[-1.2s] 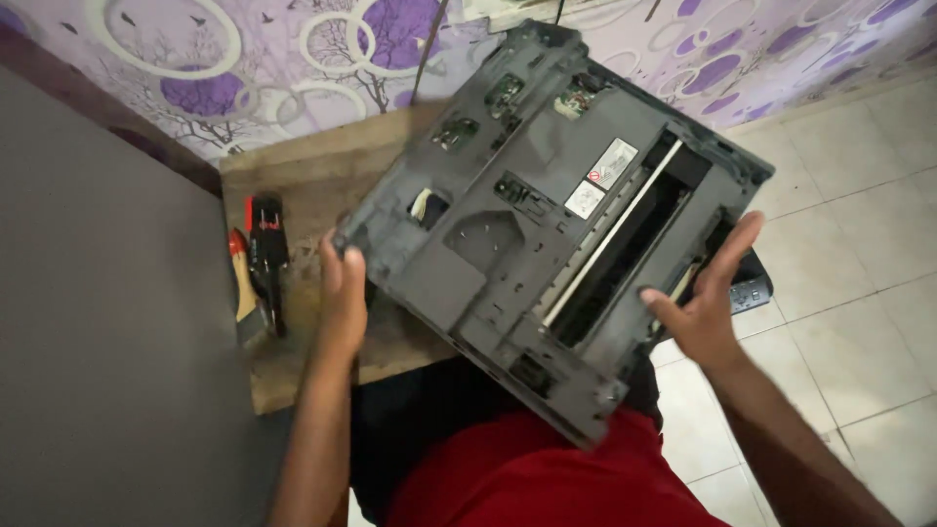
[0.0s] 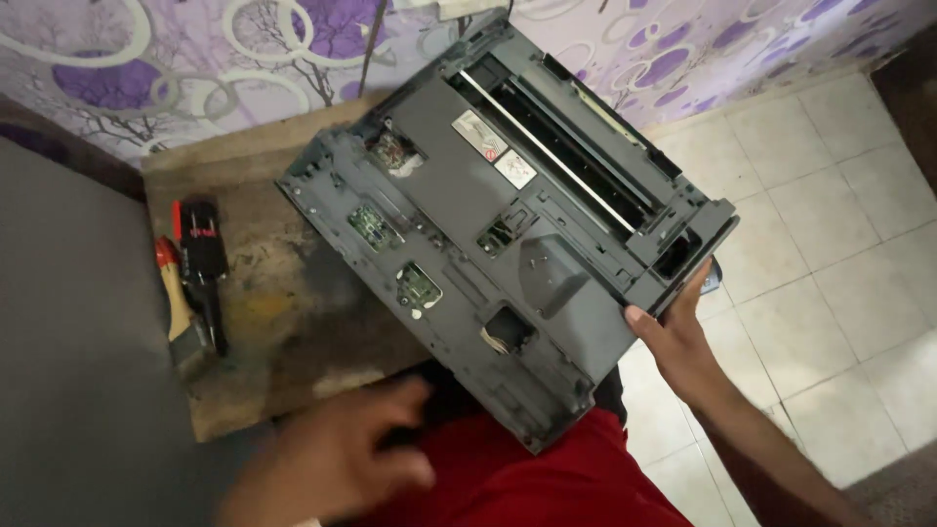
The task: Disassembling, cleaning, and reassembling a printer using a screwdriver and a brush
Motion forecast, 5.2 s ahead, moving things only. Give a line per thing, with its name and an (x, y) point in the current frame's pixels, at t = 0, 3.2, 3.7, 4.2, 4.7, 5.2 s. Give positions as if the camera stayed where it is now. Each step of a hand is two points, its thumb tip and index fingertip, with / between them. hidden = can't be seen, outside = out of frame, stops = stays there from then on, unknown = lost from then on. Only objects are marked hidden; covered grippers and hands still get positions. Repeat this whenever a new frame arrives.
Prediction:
grey printer body: (505, 227) (413, 182) stops
black printer control panel: (710, 278) (665, 298) (693, 261) (801, 205) (534, 292) (462, 276)
right hand: (637, 307)/(714, 254) (613, 323)/(628, 320) (682, 272)/(680, 268) (765, 274)/(745, 224) (390, 414)/(407, 353) (364, 388)/(356, 361)

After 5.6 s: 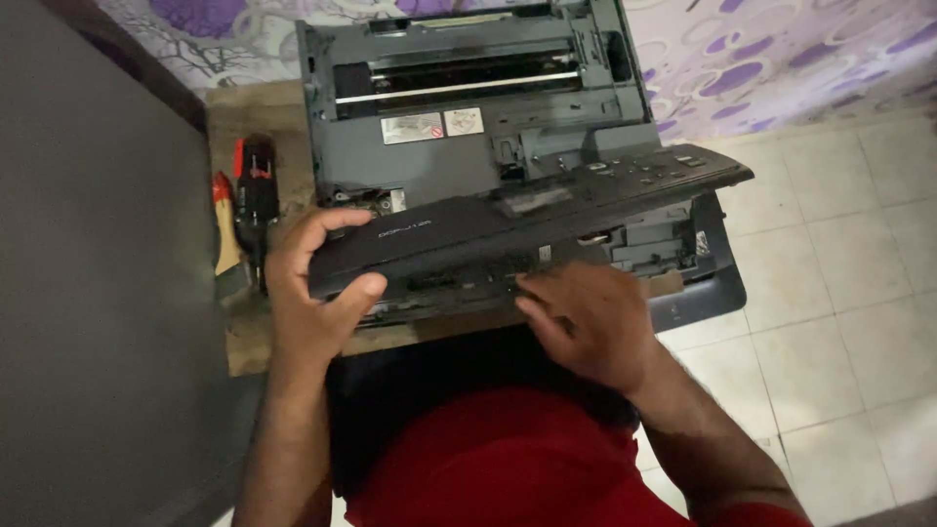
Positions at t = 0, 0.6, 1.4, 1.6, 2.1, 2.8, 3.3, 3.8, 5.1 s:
black printer control panel: (524, 217) (523, 207) (523, 201) (521, 200) (517, 203) (492, 239) (471, 216) (461, 218) (436, 218)
left hand: (390, 281)/(370, 219) (370, 268)/(356, 215) (374, 274)/(356, 219) (374, 274)/(355, 219) (373, 273)/(355, 223) (386, 302)/(346, 229) (360, 267)/(334, 216) stops
right hand: (515, 308)/(517, 288) (545, 265)/(550, 246) (533, 230)/(532, 257) (531, 234)/(526, 253) (542, 233)/(524, 218) (542, 314)/(554, 327) (527, 283)/(519, 279) (535, 279)/(538, 273) (550, 291)/(543, 270)

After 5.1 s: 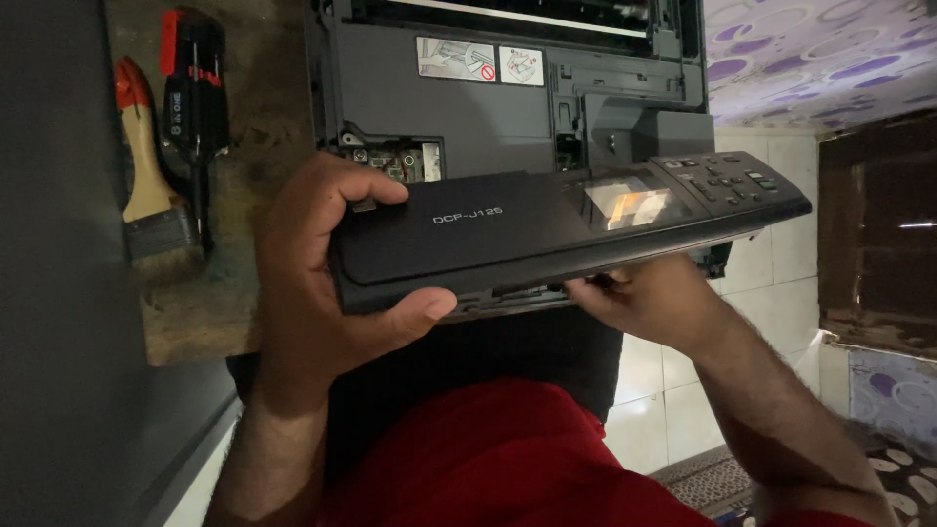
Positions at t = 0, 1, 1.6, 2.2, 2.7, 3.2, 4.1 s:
black printer control panel: (574, 225) (572, 230) (577, 231) (538, 205) (520, 208) stops
left hand: (444, 285)/(400, 197) (444, 281)/(400, 197) (442, 272)/(400, 197) (412, 224)/(361, 150) (406, 220)/(362, 161) (399, 214)/(361, 164) (394, 216)/(354, 161)
right hand: (579, 288)/(573, 264) (578, 282)/(580, 267) (538, 281)/(549, 290) (497, 268)/(484, 255) (487, 264)/(481, 254) stops

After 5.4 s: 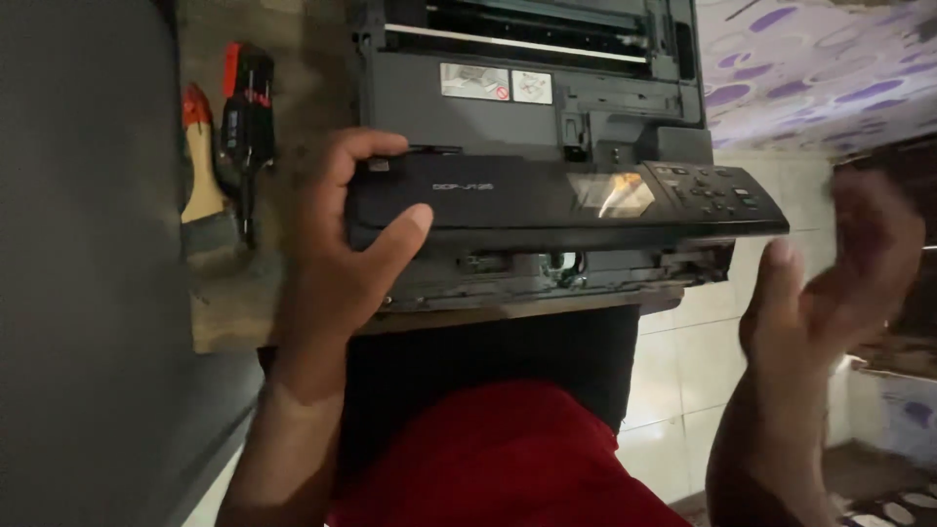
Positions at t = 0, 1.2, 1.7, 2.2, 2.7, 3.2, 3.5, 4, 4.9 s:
black printer control panel: (571, 201) (606, 249) (592, 251) (574, 256) (597, 247) (586, 252) (588, 255) (576, 261) (587, 248)
left hand: (420, 207)/(400, 149) (449, 248)/(399, 150) (456, 272)/(400, 182) (513, 279)/(541, 209) (456, 234)/(403, 156) (406, 210)/(382, 174) (507, 261)/(468, 192) (523, 293)/(514, 211) (581, 300)/(528, 201)
right hand: (783, 239)/(842, 203) (732, 275)/(787, 238) (713, 268)/(795, 209) (610, 295)/(629, 207) (728, 239)/(766, 171) (726, 213)/(755, 168) (687, 236)/(748, 171) (571, 281)/(620, 211) (729, 207)/(743, 155)

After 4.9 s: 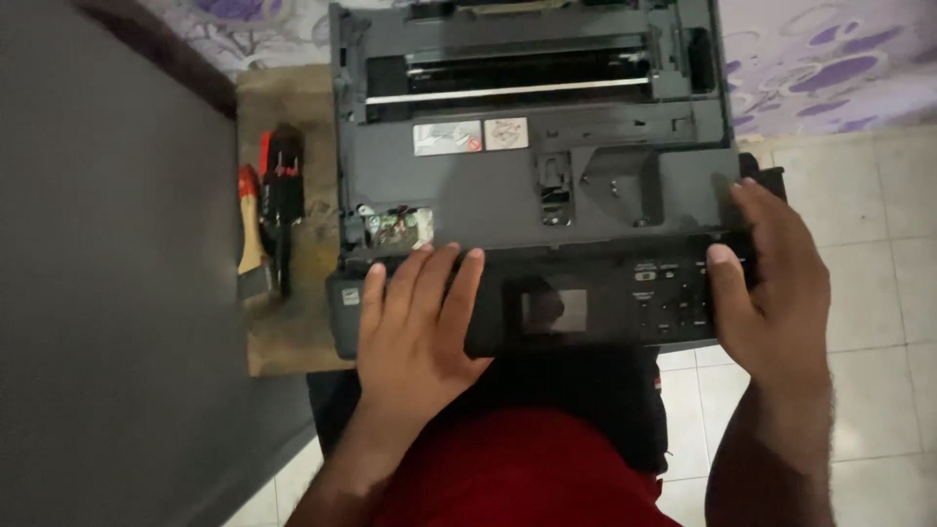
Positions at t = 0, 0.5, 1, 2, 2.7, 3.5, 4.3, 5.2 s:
black and red multi-bit screwdriver: (281, 184) (281, 184) (281, 184) (259, 177) outside outside outside outside
left hand: (524, 358)/(477, 259) (525, 346)/(476, 260) (276, 237)/(259, 234) (280, 205)/(256, 238) (765, 192)/(843, 117) (578, 180)/(599, 195) (586, 191)/(602, 196) (665, 174)/(662, 179)
right hand: (725, 252)/(743, 191) (742, 249)/(742, 201) (712, 250)/(730, 201) (715, 256)/(739, 207) (858, 200)/(837, 127) (880, 253)/(911, 206) (866, 262)/(915, 208) (856, 249)/(880, 203)

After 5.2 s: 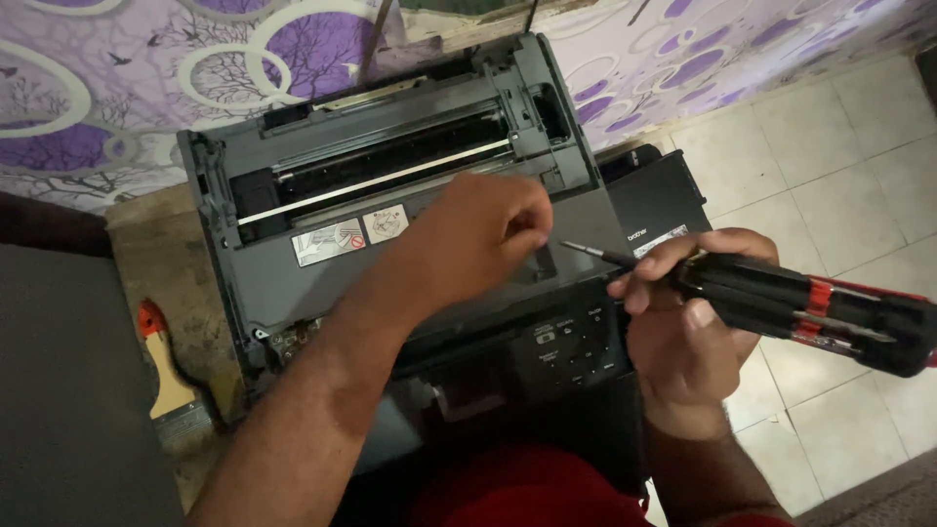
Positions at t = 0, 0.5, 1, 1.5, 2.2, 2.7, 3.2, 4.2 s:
black and red multi-bit screwdriver: (783, 307) (783, 317) (781, 316) (778, 317) (775, 331) (742, 322) (855, 316) (779, 258)
left hand: (538, 236)/(534, 244) (543, 254)/(564, 227) (542, 257)/(557, 245) (541, 256)/(560, 239) (545, 254)/(562, 247) (522, 254)/(555, 248) (599, 246)/(606, 268) (626, 270)/(620, 273)
right hand: (695, 303)/(710, 249) (687, 314)/(702, 260) (691, 313)/(706, 257) (685, 315)/(701, 260) (674, 325)/(697, 276) (634, 313)/(651, 261) (697, 298)/(733, 247) (652, 272)/(681, 227)

